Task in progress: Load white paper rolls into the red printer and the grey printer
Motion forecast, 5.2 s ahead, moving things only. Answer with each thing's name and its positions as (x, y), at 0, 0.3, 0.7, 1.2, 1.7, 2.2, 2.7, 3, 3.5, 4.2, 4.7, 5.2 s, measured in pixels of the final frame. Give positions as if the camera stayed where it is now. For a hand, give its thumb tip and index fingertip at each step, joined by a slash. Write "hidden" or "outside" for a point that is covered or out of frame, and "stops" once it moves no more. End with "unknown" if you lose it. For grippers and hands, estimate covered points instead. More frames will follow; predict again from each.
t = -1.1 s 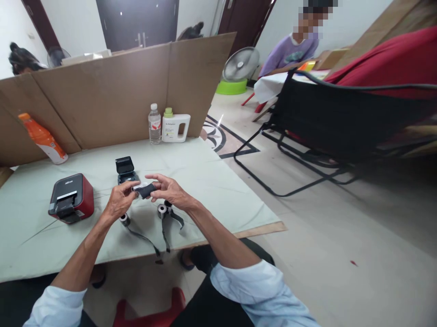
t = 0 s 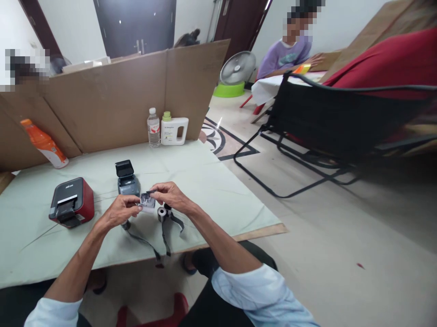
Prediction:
small grey printer: (128, 181) (128, 181) (128, 181) (128, 181) (128, 181) (128, 181) (118, 187) (119, 188) (120, 191) (123, 190) (124, 189) (123, 193)
white paper roll with short black end: (147, 203) (140, 202) (126, 180) (127, 181) (126, 183) (125, 186) (125, 184) (125, 185) hidden hidden hidden hidden
left hand: (142, 209)/(143, 210) (132, 206)/(137, 206) (122, 183)/(126, 179) (122, 185)/(127, 180) (122, 185)/(129, 182) (123, 189)/(127, 188) (117, 176)/(117, 169) (119, 176)/(120, 167) (119, 190)/(124, 181) (127, 201)/(123, 185) stops
right hand: (150, 195)/(149, 198) (145, 197)/(144, 201) (132, 180)/(128, 183) (132, 183)/(128, 185) (131, 184)/(127, 185) (128, 189)/(126, 187) (128, 191)/(130, 193) (129, 191)/(131, 194) (130, 193)/(131, 195) (136, 198)/(131, 184) (137, 198)/(132, 182) (132, 201)/(131, 191)

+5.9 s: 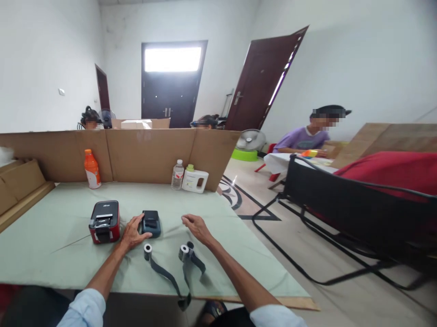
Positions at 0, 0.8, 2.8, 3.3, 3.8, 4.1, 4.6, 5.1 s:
left hand: (149, 235)/(146, 214) (133, 247)/(135, 231) unknown
right hand: (182, 218)/(182, 223) (200, 246)/(198, 234) (261, 291)/(264, 277) (261, 292)/(265, 277) (244, 267)/(242, 257) (187, 228)/(182, 223) (172, 224)/(167, 221) (173, 226)/(169, 225)

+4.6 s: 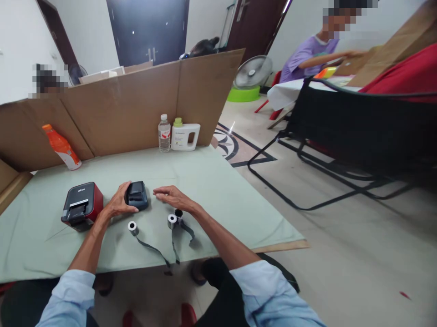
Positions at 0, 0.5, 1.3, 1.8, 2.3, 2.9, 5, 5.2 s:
small grey printer: (137, 195) (138, 196) (139, 195) (140, 195) (138, 195) (141, 194) (171, 189) (171, 189)
left hand: (137, 211)/(131, 182) (139, 210)/(132, 183) (139, 202)/(137, 187) (136, 193)/(138, 194) (140, 208)/(137, 189) (138, 209)/(138, 182) (131, 239)/(135, 221) (135, 238)/(138, 225)
right hand: (154, 196)/(151, 193) (156, 198)/(153, 196) (151, 202)/(145, 196) stops

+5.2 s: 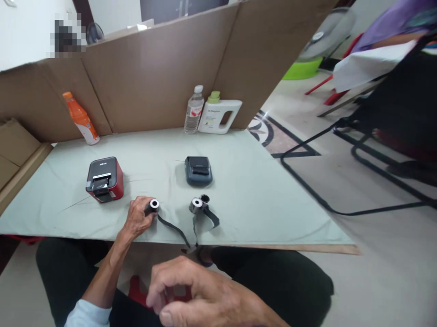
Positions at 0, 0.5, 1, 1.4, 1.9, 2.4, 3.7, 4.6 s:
red and black printer: (104, 179) (104, 179) (103, 180) (138, 170) (157, 176) (157, 174) stops
left hand: (152, 214)/(156, 202) (113, 206)/(111, 196) (104, 198)/(96, 183) (134, 192)/(127, 170) (150, 195)/(145, 173) (148, 191)/(145, 174) stops
right hand: outside/(153, 321) (134, 217)/(128, 197) (110, 205)/(108, 186) (150, 197)/(144, 177) (170, 200)/(162, 179) unknown

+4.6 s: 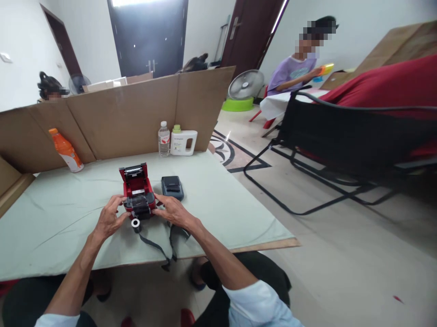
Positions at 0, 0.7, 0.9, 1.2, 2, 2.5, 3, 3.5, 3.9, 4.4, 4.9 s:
red and black printer: (138, 195) (139, 193) (145, 188) stops
white paper roll with wide black strip: (139, 193) (140, 192) (141, 194) (136, 189) (133, 187) (109, 196) (103, 218) (102, 217) (181, 209) (191, 209) (188, 212)
left hand: (128, 212)/(129, 200) (133, 200)/(140, 199) (133, 193)/(139, 194) (135, 194)/(137, 190) (131, 190)/(135, 186) (102, 199)/(105, 196) (96, 222)/(104, 214) (96, 218)/(103, 215) (170, 208)/(184, 208) (186, 211)/(193, 207) (168, 220)/(180, 212)
right hand: (153, 211)/(147, 200) (153, 204)/(147, 187) (147, 198)/(140, 185) (139, 184)/(136, 186) (128, 169)/(136, 177) (116, 188)/(117, 195) (110, 246)/(111, 251) (118, 267)/(114, 258) (196, 211)/(191, 196) (195, 215)/(190, 211) (187, 215)/(182, 213)

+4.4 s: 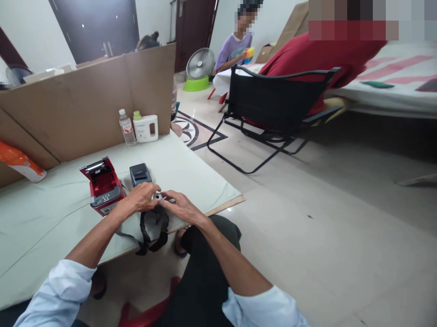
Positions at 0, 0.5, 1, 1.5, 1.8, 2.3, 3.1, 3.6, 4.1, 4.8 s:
white paper roll with wide black strip: (158, 196) (156, 200) (144, 206) (144, 209) (144, 209) (144, 209) (144, 209) (144, 209) (144, 209) hidden
white paper roll with long dark strip: (108, 225) (108, 225) (108, 225) (108, 225) (108, 225) (116, 222) stops
white paper roll with grey strip: (142, 208) (143, 205) (130, 212) stops
left hand: (154, 199)/(159, 194) (139, 211)/(149, 201) (125, 219)/(138, 202) (104, 219)/(113, 210) (102, 232)/(110, 216) (112, 224)/(121, 215) (99, 213)/(99, 205) (105, 210)/(102, 196) (99, 213)/(101, 200) (105, 226)/(115, 226)
right hand: (160, 201)/(157, 198) (154, 202)/(151, 202) (142, 209)/(139, 208) unknown

